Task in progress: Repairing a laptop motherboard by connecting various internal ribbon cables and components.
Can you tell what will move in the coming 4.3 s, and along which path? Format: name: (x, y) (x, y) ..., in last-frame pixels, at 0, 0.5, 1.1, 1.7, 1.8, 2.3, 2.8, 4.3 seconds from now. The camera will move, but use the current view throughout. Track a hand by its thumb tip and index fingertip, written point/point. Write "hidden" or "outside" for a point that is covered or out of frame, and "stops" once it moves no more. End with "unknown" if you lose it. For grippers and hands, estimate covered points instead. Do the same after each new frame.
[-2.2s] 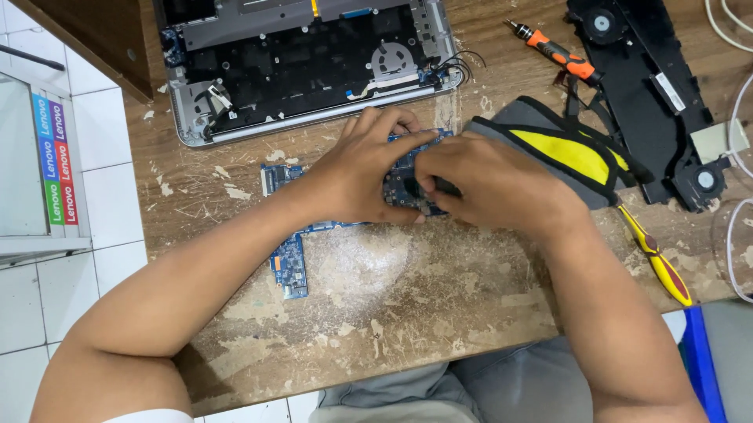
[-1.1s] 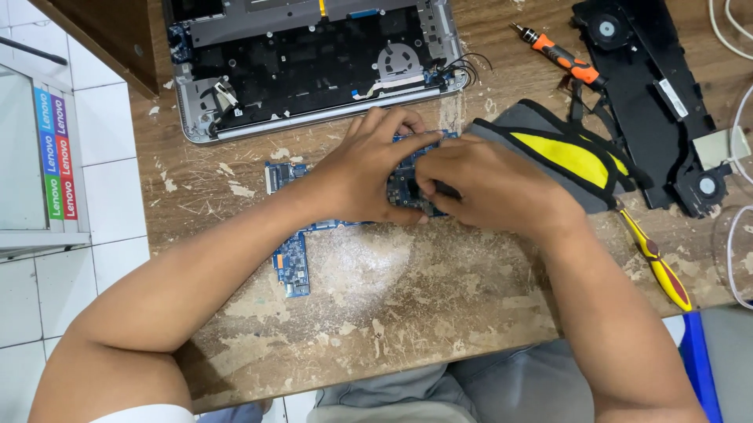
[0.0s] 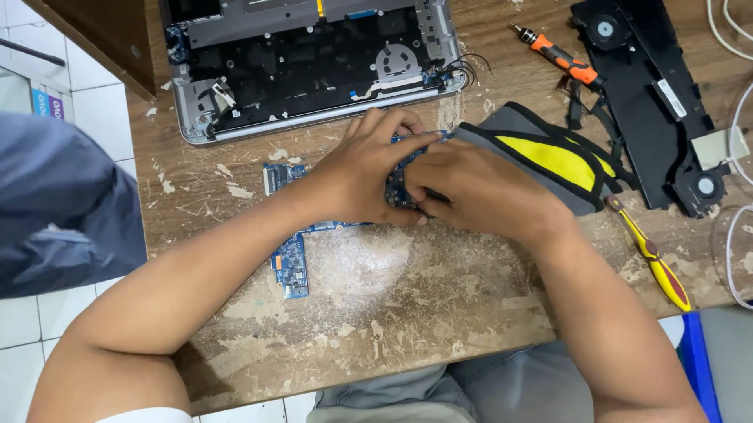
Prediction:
gray and yellow fabric mask: (537, 154) (544, 152) (552, 150) (542, 151) (534, 153) (538, 153) (546, 152) (532, 156)
left hand: (414, 223)/(435, 142) (416, 224)/(435, 141) (415, 222)/(434, 143) (417, 224)/(431, 145) (415, 224)/(432, 142) (415, 222)/(432, 142) (415, 223)/(434, 141) (421, 226)/(429, 156)
right hand: (426, 204)/(423, 201) (435, 201)/(433, 200) (441, 198)/(441, 195) (427, 197)/(427, 196) (422, 200)/(423, 198) (429, 204)/(428, 203) (437, 203)/(433, 200) (427, 194)/(426, 194)

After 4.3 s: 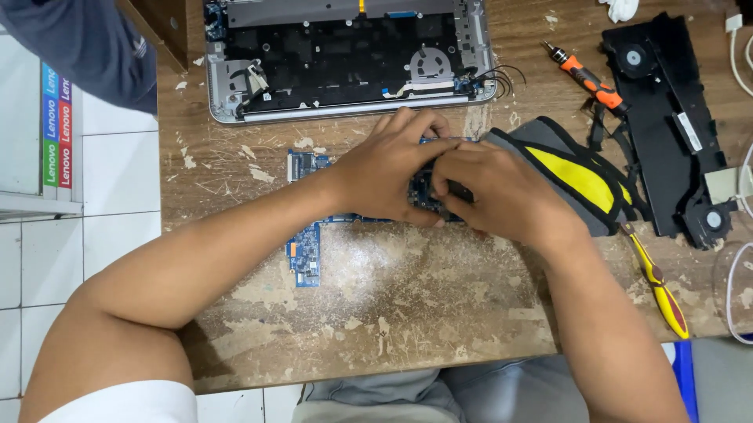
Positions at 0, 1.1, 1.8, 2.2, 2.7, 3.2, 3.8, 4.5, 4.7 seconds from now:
gray and yellow fabric mask: (558, 172) (581, 171) (558, 170) (555, 171) (562, 170) (575, 170) (566, 170) (579, 171) (562, 173)
left hand: (439, 228)/(454, 160) (435, 224)/(458, 149) stops
right hand: (447, 198)/(448, 197) (467, 201)/(469, 197) (444, 205)/(448, 205) (441, 206)/(448, 205) (451, 208)/(455, 209) (464, 207)/(468, 205) (452, 206)/(457, 205) (466, 207)/(473, 206) (450, 205)/(455, 205)

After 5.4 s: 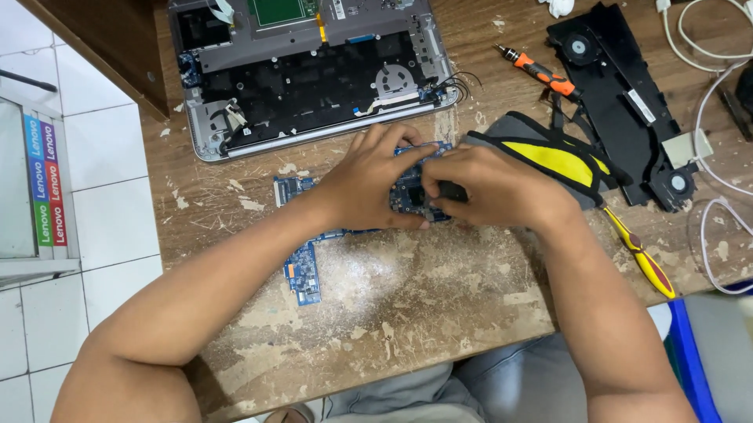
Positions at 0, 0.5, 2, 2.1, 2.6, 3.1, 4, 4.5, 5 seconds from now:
gray and yellow fabric mask: (537, 160) (527, 161) (532, 158) (535, 158) (529, 160) (523, 161) (524, 157) (553, 153) (551, 154)
left hand: (420, 226)/(432, 150) (420, 229)/(433, 150) (419, 227)/(433, 151) (418, 226)/(432, 150) (417, 227)/(433, 149) (417, 227)/(431, 152) (418, 228)/(423, 166) (420, 227)/(431, 154) (424, 227)/(436, 152)
right hand: (445, 203)/(440, 201) (435, 208)/(433, 205) (441, 203)/(438, 204) (441, 204)/(439, 206) (434, 209)/(432, 206) (429, 214)/(427, 209) (425, 197)/(423, 196) (453, 198)/(450, 194) (453, 204)/(452, 198)

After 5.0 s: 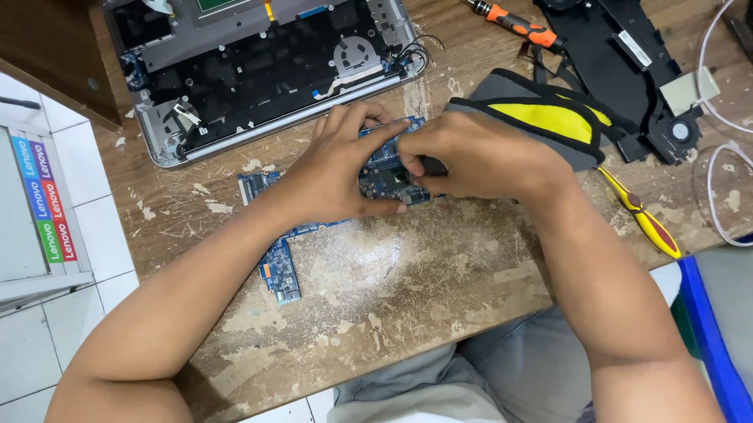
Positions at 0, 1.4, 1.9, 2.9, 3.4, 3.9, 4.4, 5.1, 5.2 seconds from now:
gray and yellow fabric mask: (529, 118) (512, 123) (516, 122) (531, 119) (531, 119) (515, 125) (507, 128) (533, 120) (533, 120)
right hand: (430, 184)/(426, 178) (415, 187)/(412, 184) (415, 185)/(413, 182) (426, 186)/(427, 179) (428, 181)/(429, 179) (409, 182)/(410, 182) (399, 175)/(399, 177) (431, 179)/(427, 177) (428, 180)/(427, 180)

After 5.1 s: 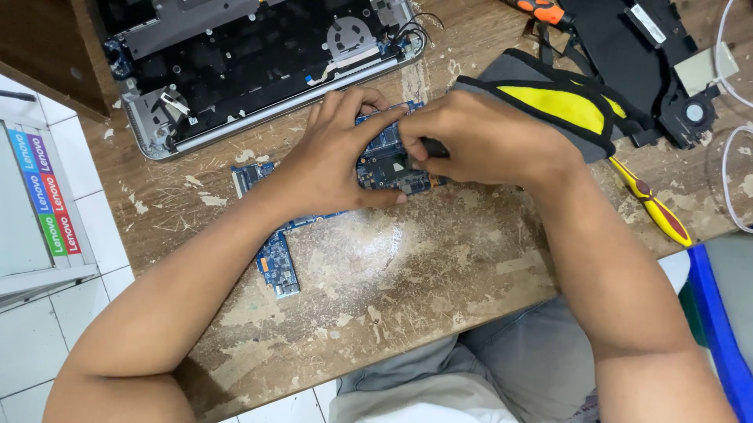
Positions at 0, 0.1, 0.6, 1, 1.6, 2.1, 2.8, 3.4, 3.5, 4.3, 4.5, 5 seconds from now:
gray and yellow fabric mask: (540, 102) (540, 102) (508, 111) (512, 110) (512, 110) (528, 106) (514, 107) (505, 113) (510, 111) (514, 113) (500, 117) (506, 115)
left hand: (399, 202)/(404, 113) (400, 202)/(406, 113) (400, 205)/(403, 112) (400, 205)/(401, 119) (397, 205)/(399, 128) (401, 203)/(404, 114) (395, 202)/(401, 117) (400, 202)/(409, 114) (403, 203)/(410, 114) (393, 204)/(394, 134) (394, 204)/(391, 135) (394, 205)/(396, 123)
right hand: (432, 167)/(428, 164) (429, 167)/(428, 167) (398, 180)/(401, 178) (395, 172)/(401, 172) (398, 160)/(400, 162) (417, 171)/(415, 169) (404, 172)/(403, 169) (397, 179)/(397, 173) (400, 169)/(401, 169) (405, 168)/(400, 164) (394, 177)/(390, 175) (402, 182)/(400, 178)

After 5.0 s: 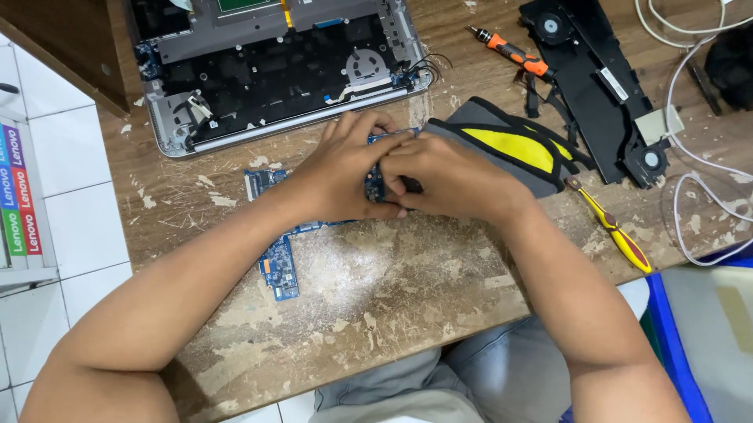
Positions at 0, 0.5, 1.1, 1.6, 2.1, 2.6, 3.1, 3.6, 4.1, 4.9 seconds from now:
gray and yellow fabric mask: (499, 145) (497, 144) (498, 144) (499, 142) (514, 138) (520, 136) (516, 139) (523, 138) (525, 138) (508, 144)
right hand: (403, 198)/(404, 192) (395, 185)/(398, 183) (397, 183)/(403, 181) (407, 195)/(408, 189) (424, 188)/(423, 183) (427, 191)/(426, 187) (423, 187)/(421, 185) (433, 184)/(431, 180) (428, 179)/(428, 176) (407, 180)/(410, 180)

